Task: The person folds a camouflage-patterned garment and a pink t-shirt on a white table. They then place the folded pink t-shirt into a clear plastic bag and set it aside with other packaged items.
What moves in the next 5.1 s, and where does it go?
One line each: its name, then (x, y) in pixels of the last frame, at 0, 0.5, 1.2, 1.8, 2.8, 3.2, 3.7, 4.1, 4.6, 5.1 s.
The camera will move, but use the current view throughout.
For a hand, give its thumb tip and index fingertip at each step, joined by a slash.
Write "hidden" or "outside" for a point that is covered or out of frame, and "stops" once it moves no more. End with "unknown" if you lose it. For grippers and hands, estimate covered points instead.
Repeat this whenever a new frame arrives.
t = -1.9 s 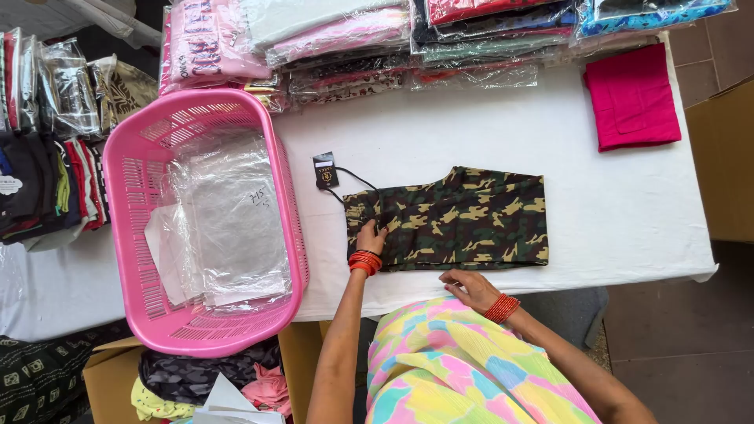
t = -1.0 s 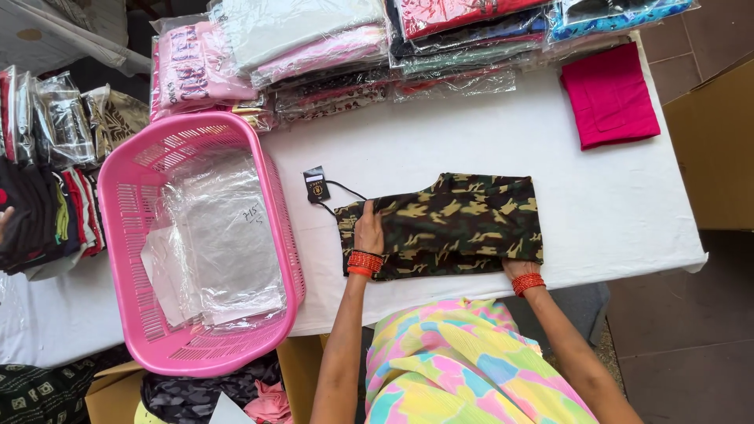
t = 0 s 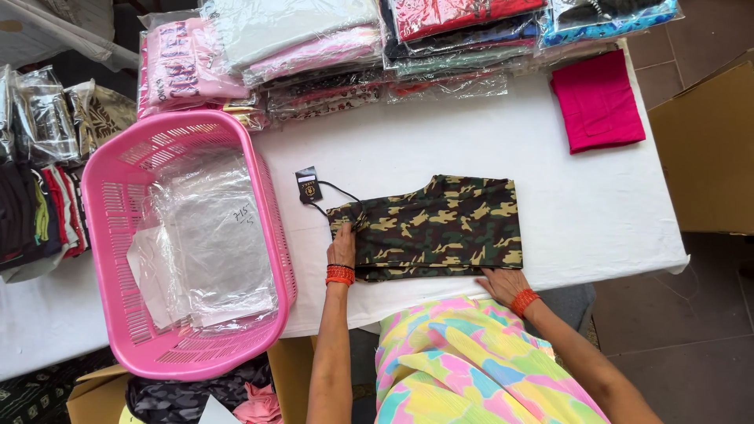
camouflage-patterned garment: (428, 230) (425, 234) (429, 233) (428, 240) (446, 238) (425, 236) stops
left hand: (350, 233)/(348, 226) (385, 231)/(375, 210) (362, 226)/(350, 206) (455, 219)/(438, 194) (451, 235)/(465, 219) (418, 288)/(442, 289) (396, 264)/(402, 257) (446, 201)/(441, 178) (449, 178)/(446, 176) (442, 224)/(437, 199)
right hand: (479, 279)/(486, 267) (456, 256)/(459, 225) (509, 210)/(539, 191) (505, 233)/(525, 226) (491, 226)/(499, 207) (392, 249)/(395, 228) (422, 230)/(426, 203) (431, 251)/(446, 218) (437, 267)/(445, 238) (435, 240)/(441, 210)

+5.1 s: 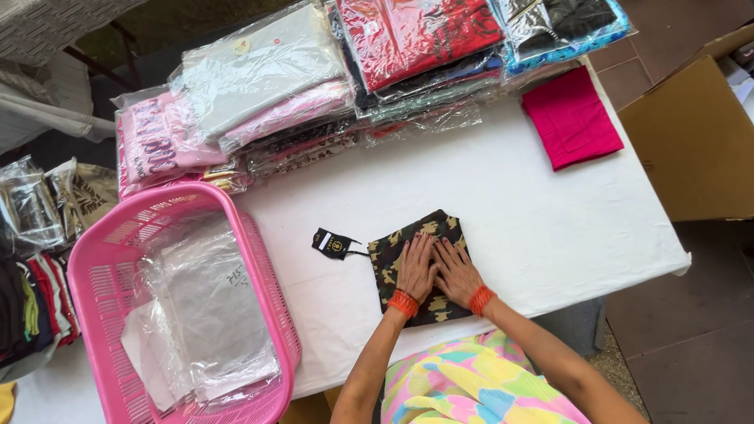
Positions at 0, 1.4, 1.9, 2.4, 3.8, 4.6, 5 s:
camouflage-patterned garment: (421, 270) (396, 271) (404, 223) (438, 256) (439, 258) (437, 261) (432, 261)
left hand: (436, 260)/(428, 235) (369, 274)/(372, 271) (419, 248)/(416, 236) (460, 313)/(460, 292) (457, 295)/(446, 266) (420, 240)/(405, 220) (420, 244)/(408, 220)
right hand: (432, 276)/(433, 245) (474, 288)/(480, 274) (502, 282)/(501, 271) (491, 284)/(496, 261) (454, 283)/(451, 251) (440, 262)/(432, 234) (436, 227)/(437, 198)

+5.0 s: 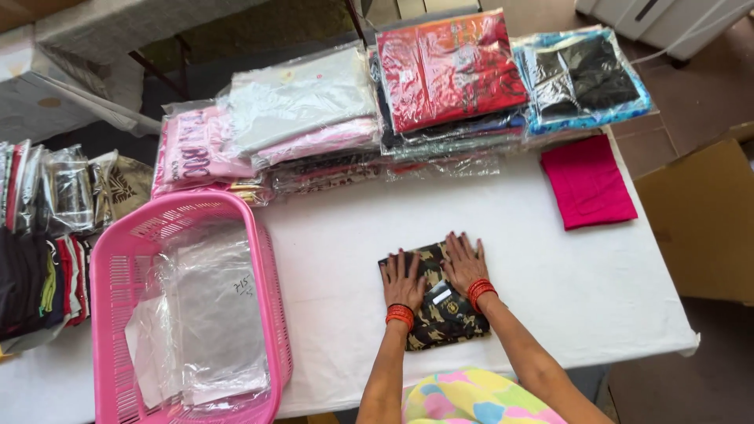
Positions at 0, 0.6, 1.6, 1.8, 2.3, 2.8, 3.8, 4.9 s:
camouflage-patterned garment: (435, 294) (435, 290) (442, 296) (443, 306) (431, 305) (431, 301) (464, 285) (622, 172)
left hand: (425, 276)/(417, 251) (404, 280)/(381, 262) (413, 325)/(403, 314) (400, 322)/(388, 307) (416, 332)/(383, 332) (438, 331)/(407, 324) (459, 314)/(421, 304) (596, 185)/(579, 167)
right hand: (443, 261)/(447, 234) (469, 254)/(487, 229) (469, 317)/(471, 304) (459, 341)/(463, 338) (476, 288)/(491, 271) (467, 298)/(472, 286) (505, 282)/(515, 281) (656, 191)/(667, 177)

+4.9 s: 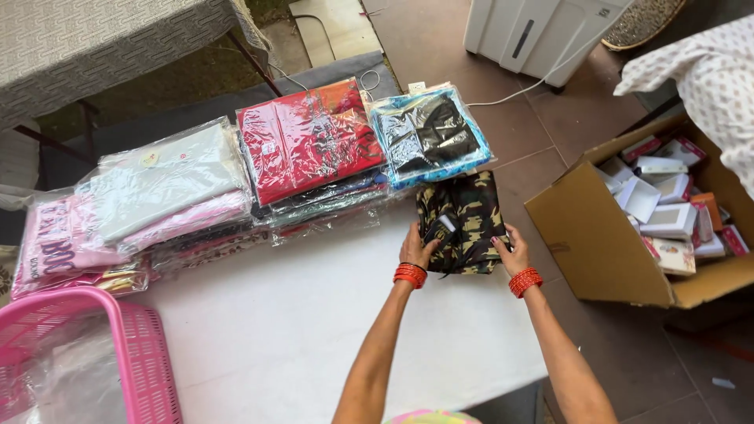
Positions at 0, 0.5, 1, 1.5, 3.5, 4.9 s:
left hand: (437, 240)/(421, 223) (435, 250)/(422, 241) (449, 230)/(442, 201) (432, 253)/(424, 227) unknown
right hand: (493, 237)/(501, 222) (495, 234)/(497, 214) (467, 212)/(478, 189) (445, 235)/(451, 211) (394, 380)/(407, 354) (340, 382)/(332, 373)

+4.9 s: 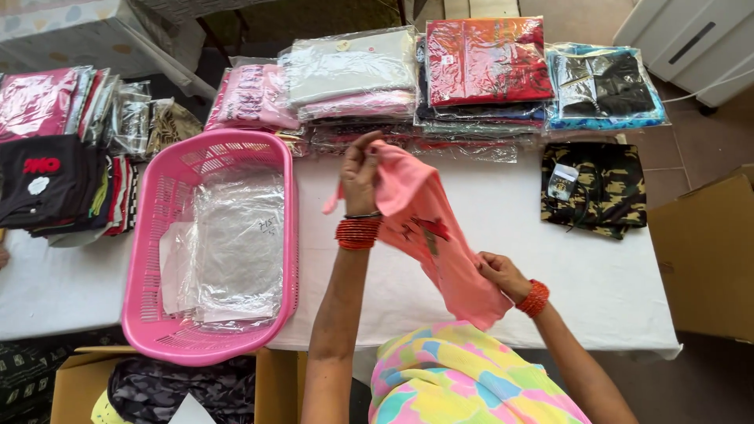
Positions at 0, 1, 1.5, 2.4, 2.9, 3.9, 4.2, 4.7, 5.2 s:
pink t-shirt: (426, 230) (421, 246) (467, 251) (460, 281) (438, 228) (434, 229) (437, 227) (435, 242) (438, 254)
left hand: (379, 155)/(377, 137) (457, 222)/(473, 202) (501, 201)/(511, 212) (332, 254)/(347, 258) (360, 178)/(354, 177) (367, 276)/(359, 275) (366, 280)/(357, 279) (365, 298)/(347, 288) (411, 274)/(406, 252)
right hand: (477, 268)/(466, 262) (494, 235)/(504, 205) (474, 263)/(474, 250) (595, 266)/(593, 263) (530, 177)/(535, 174) (509, 247)/(515, 250) (519, 258)/(541, 249) (519, 276)/(541, 265) (414, 285)/(417, 263)

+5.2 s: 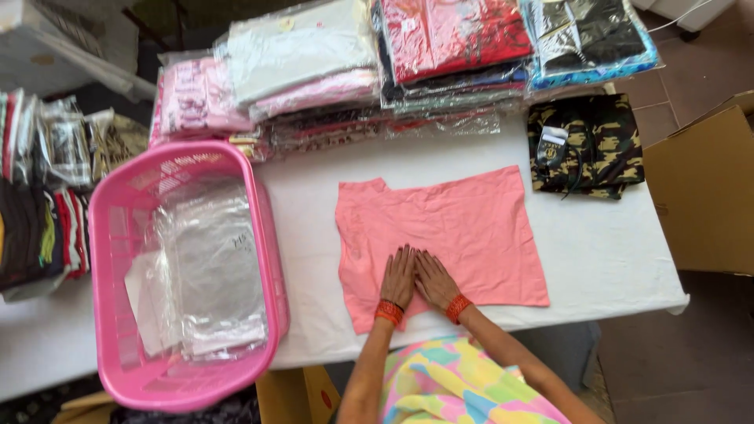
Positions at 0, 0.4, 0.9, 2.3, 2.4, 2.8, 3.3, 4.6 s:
pink t-shirt: (439, 245) (435, 235) (448, 244) (440, 237) (438, 237) (427, 225) (442, 231) (435, 232)
left hand: (413, 272)/(405, 248) (354, 280)/(336, 263) (361, 189)/(365, 165) (371, 188)/(360, 169) (387, 200)/(375, 179) (363, 261)/(347, 242) (404, 238)/(390, 214) (367, 310)/(353, 292)
right hand: (418, 280)/(419, 256) (537, 245)/(561, 224) (520, 169)/(514, 146) (489, 170)/(509, 146) (472, 189)/(494, 163) (505, 243)/(529, 221) (439, 258)/(446, 229) (523, 294)/(530, 272)

